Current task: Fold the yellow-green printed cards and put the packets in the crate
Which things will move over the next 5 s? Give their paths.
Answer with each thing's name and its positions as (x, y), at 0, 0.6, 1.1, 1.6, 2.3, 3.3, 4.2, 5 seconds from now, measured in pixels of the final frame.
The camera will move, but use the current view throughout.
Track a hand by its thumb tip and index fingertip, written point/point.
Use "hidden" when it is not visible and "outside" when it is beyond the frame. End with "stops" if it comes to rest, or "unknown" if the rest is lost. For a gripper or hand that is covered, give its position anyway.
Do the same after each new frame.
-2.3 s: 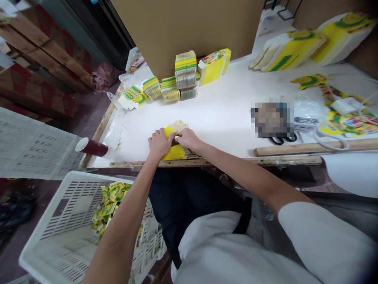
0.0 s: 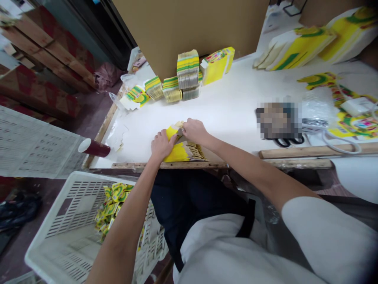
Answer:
right hand: (184, 130)/(184, 129) (181, 136)/(182, 137) (192, 130)/(184, 127) (189, 130)/(186, 128) (177, 137)/(178, 139) (192, 130)/(186, 129) (183, 133)/(183, 132) (192, 128)/(187, 128)

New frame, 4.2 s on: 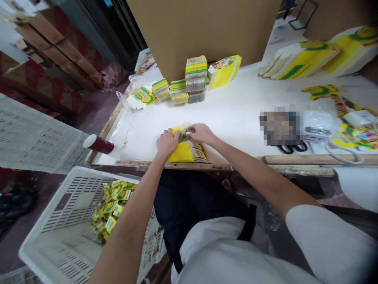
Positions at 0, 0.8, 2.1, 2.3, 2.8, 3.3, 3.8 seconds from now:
right hand: (188, 134)/(187, 134) (197, 130)/(191, 130) (192, 134)/(190, 136) (202, 143)/(196, 143) (196, 129)/(191, 130) (190, 127)/(188, 126) (184, 126)/(187, 124)

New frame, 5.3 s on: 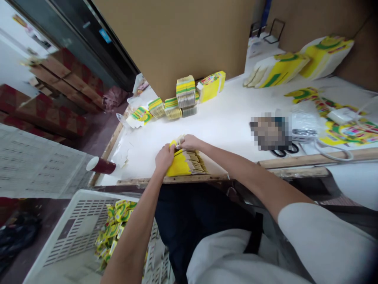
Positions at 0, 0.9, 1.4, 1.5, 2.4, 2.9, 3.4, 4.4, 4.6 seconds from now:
right hand: (178, 148)/(181, 147) (189, 140)/(183, 139) (185, 140)/(183, 138) (183, 141)/(184, 140) (191, 145)/(185, 145) (190, 141)/(184, 139) (189, 140)/(184, 139) (181, 145)/(181, 148) (180, 145)/(180, 148)

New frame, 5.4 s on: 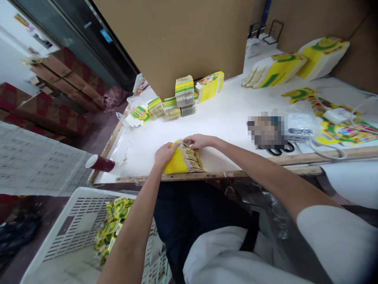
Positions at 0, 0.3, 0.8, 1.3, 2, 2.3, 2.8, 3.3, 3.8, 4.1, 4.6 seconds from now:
right hand: (193, 149)/(184, 146) (192, 149)/(184, 147) (190, 142)/(182, 143) (186, 139)/(184, 139) stops

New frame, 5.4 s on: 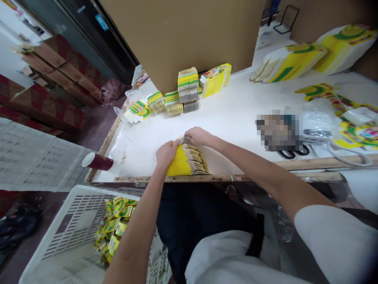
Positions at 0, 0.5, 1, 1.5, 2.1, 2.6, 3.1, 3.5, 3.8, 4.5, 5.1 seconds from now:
right hand: (189, 138)/(185, 139) (191, 137)/(186, 136) (192, 138)/(188, 138) (188, 138)/(187, 137) (179, 144)/(181, 144) (178, 143)/(178, 142) (183, 140)/(186, 141) (183, 142)/(185, 139) unknown

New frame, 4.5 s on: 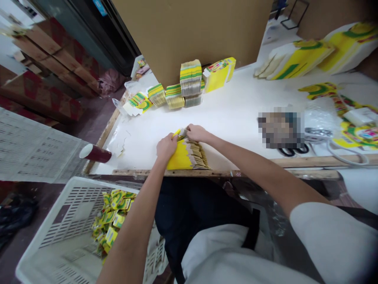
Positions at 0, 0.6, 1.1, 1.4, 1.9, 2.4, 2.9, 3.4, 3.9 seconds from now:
left hand: (176, 136)/(175, 138) (183, 135)/(178, 141) (182, 134)/(178, 142) (181, 134)/(178, 143) (177, 135)/(178, 134) (175, 135)/(178, 134) (154, 142)/(165, 141) (153, 144)/(164, 138) (157, 142)/(170, 135)
right hand: (188, 133)/(187, 132) (199, 141)/(197, 143) (201, 135)/(196, 138) (194, 132)/(189, 132) (185, 129)/(186, 129) (180, 133)/(181, 134) (194, 138)/(188, 138) unknown

